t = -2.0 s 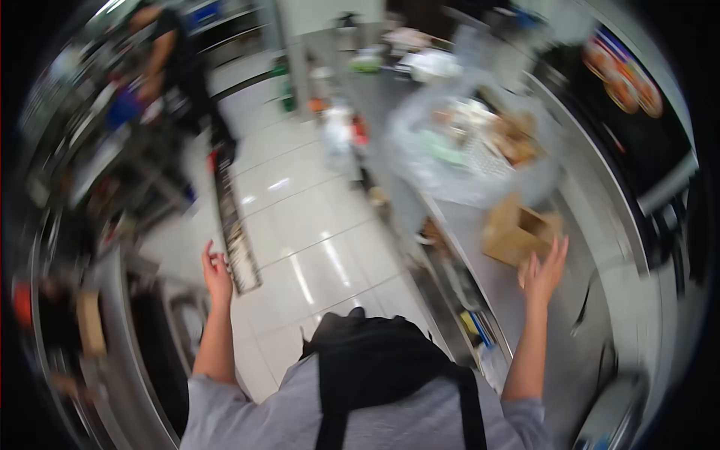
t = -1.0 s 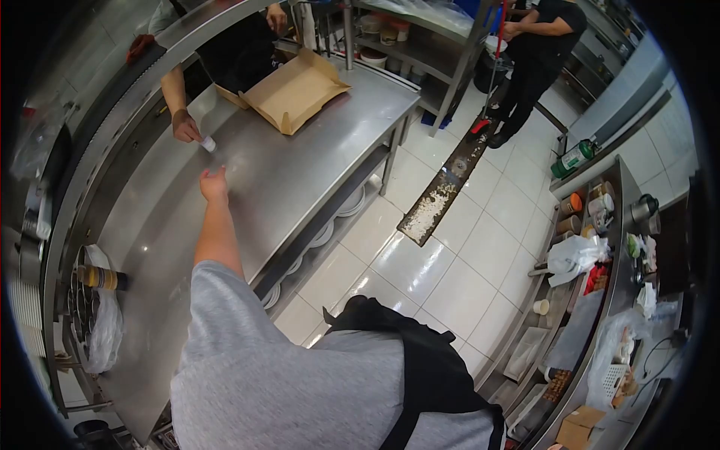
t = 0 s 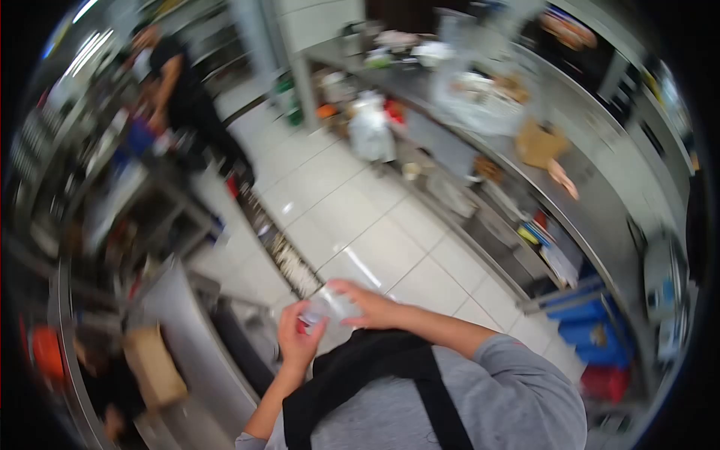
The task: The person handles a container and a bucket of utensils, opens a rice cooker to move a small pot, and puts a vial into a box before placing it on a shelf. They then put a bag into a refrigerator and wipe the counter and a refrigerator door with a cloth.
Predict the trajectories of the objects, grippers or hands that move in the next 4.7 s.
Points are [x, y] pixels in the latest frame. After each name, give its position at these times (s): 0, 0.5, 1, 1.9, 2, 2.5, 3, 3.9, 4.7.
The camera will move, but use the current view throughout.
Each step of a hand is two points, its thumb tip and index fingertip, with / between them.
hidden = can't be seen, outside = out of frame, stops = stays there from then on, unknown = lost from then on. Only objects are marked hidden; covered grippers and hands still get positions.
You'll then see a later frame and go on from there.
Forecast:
small brown cardboard box: [540, 144] [540, 144] [540, 144] [540, 144] [540, 144] [540, 144] [536, 149] [598, 198] [612, 242]
small vial with red cap: [312, 317] [517, 270] [545, 210] [568, 131] [567, 130] [569, 110] [555, 122] hidden hidden
left hand: [324, 316]/[308, 303] [529, 251]/[535, 248] [585, 236]/[600, 236] [567, 124]/[568, 117] [564, 119]/[568, 114] [564, 107]/[577, 108] [540, 126]/[542, 124] [612, 158]/[611, 170] [622, 219]/[619, 221]
right hand: [343, 318]/[331, 284] [507, 277]/[518, 258] [571, 246]/[557, 231] [570, 137]/[562, 136] [567, 139]/[560, 137] [572, 113]/[560, 107] [554, 124]/[557, 117] [606, 202]/[612, 198] [621, 247]/[628, 237]

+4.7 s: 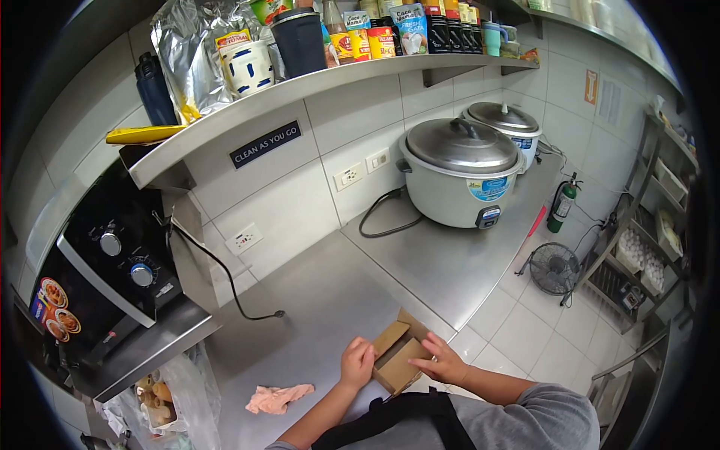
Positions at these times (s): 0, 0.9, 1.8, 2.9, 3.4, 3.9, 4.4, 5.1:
small brown cardboard box: [401, 353] [433, 307] [388, 34] hidden hidden hidden hidden hidden
pink cloth: [277, 397] [277, 397] [277, 397] [249, 427] outside outside stops
left hand: [374, 346]/[375, 348] [433, 301]/[429, 292] [445, 256]/[458, 231] unknown
right hand: [420, 363]/[411, 357] [455, 328]/[451, 294] [408, 15]/outside [256, 441]/[241, 435] outside outside [116, 443]/[112, 437] [92, 413]/[93, 414]

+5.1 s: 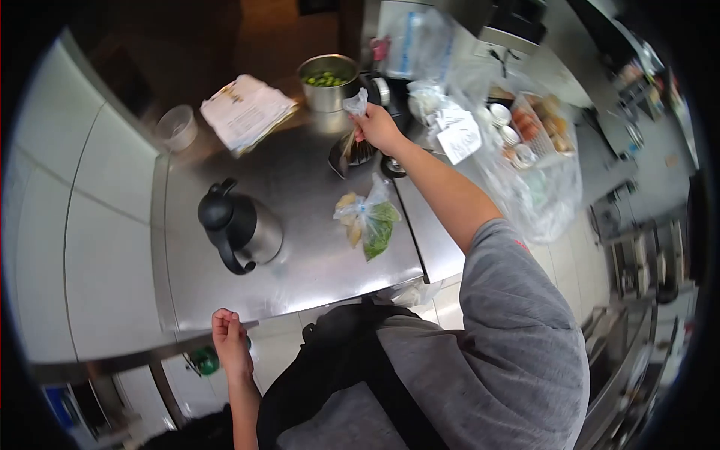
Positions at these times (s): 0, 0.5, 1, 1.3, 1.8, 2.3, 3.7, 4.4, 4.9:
steel thermos jug with black top: [241, 226] [242, 228] [236, 264] [202, 374] outside outside [83, 425] hidden [58, 385]
tied plastic bag of dark contents: [353, 148] [412, 221] [389, 242] [384, 242] [269, 327] [193, 404] hidden [89, 360] [108, 377]
clear bags of green and yellow vegetables: [368, 219] [368, 219] [357, 221] [358, 216] [233, 315] [173, 401] [104, 390] [86, 357] [103, 366]
left hand: [235, 312]/[231, 313] [223, 258]/[236, 251] [209, 288]/[215, 306] [196, 415]/[211, 424] outside unknown
right hand: [353, 114]/[351, 116] [392, 166]/[383, 157] [360, 221]/[368, 204] [362, 215]/[368, 207] [225, 324]/[227, 310] [165, 407]/[161, 400] [99, 393]/[98, 388] [80, 358]/[82, 357] [95, 367]/[101, 369]

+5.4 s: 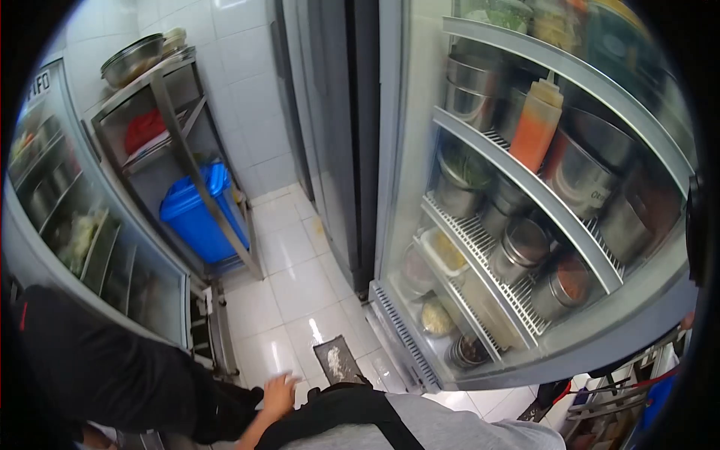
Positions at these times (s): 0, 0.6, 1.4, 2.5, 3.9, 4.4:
tied plastic bag of dark contents: [431, 430] [403, 424] hidden hidden [520, 284] [515, 292]
clear bags of green and yellow vegetables: [420, 416] [391, 411] [310, 380] [281, 363] [494, 261] [488, 242]
glass refrigerator door: [529, 202] [529, 191] [533, 210] outside stops
left hand: [293, 388]/[295, 377] [389, 55]/[392, 46] [294, 68]/[296, 68] [287, 294]/[288, 306] [493, 235]/[508, 224] [473, 269]/[488, 269]
right hand: [446, 428]/[452, 421] [376, 407]/[386, 413] [301, 376]/[302, 385] [270, 352]/[270, 358] [562, 260]/[560, 263] [534, 286]/[544, 283]

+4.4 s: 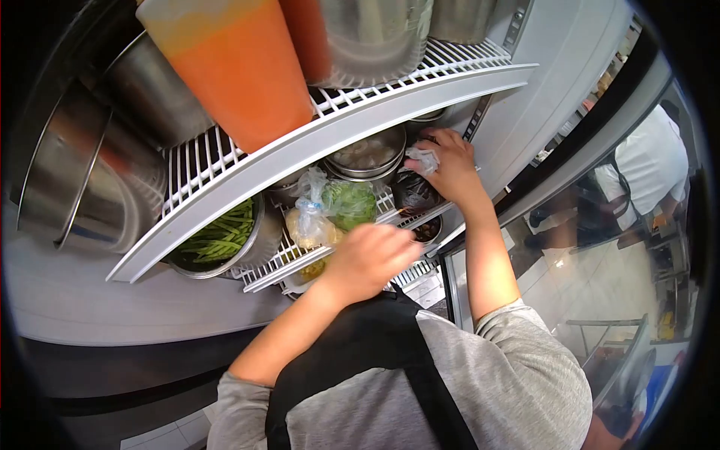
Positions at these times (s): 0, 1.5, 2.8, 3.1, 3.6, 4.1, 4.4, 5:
tied plastic bag of dark contents: [416, 186] [430, 172] [430, 172] [430, 172] [430, 172] hidden hidden hidden
glass refrigerator door: [591, 270] [591, 270] [355, 179] [315, 142] [320, 174] hidden hidden hidden
left hand: [396, 252]/[413, 236] [350, 316]/[352, 294] [324, 381]/[297, 367] [284, 332]/[272, 325] [459, 305]/[458, 302] [512, 213]/[507, 207] [495, 185]/[488, 184] [437, 63]/[432, 60]
right hand: [422, 158]/[423, 143] [423, 362]/[427, 361] [459, 423]/[455, 420] [476, 407]/[472, 404] [511, 362]/[507, 360] [571, 251]/[567, 252] [563, 217]/[560, 219] [532, 165]/[530, 167]

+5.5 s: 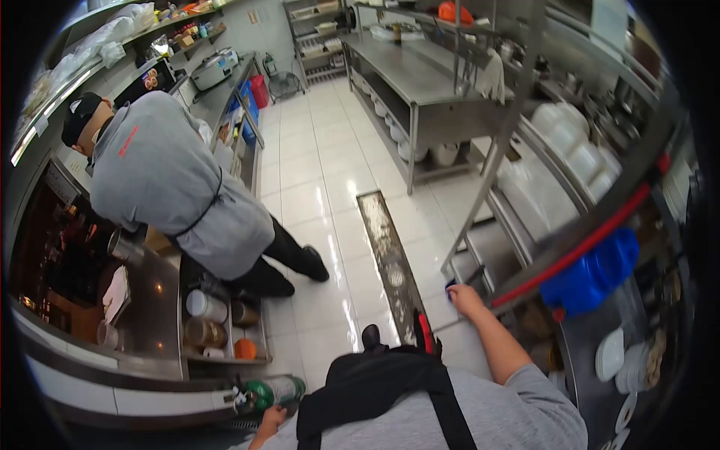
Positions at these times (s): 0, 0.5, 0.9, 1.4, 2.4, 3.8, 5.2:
left hand: [290, 403]/[282, 402] [300, 238]/[296, 237] [321, 168]/[315, 165] [330, 156]/[324, 155] [258, 141]/[253, 146] [245, 73]/[245, 73] [231, 54]/[229, 55]
right hand: [452, 293]/[450, 291] [460, 301]/[463, 302] [429, 184]/[424, 184] [392, 90]/[390, 83] [316, 91]/[313, 88] [276, 76]/[275, 78] [226, 50]/[225, 50]

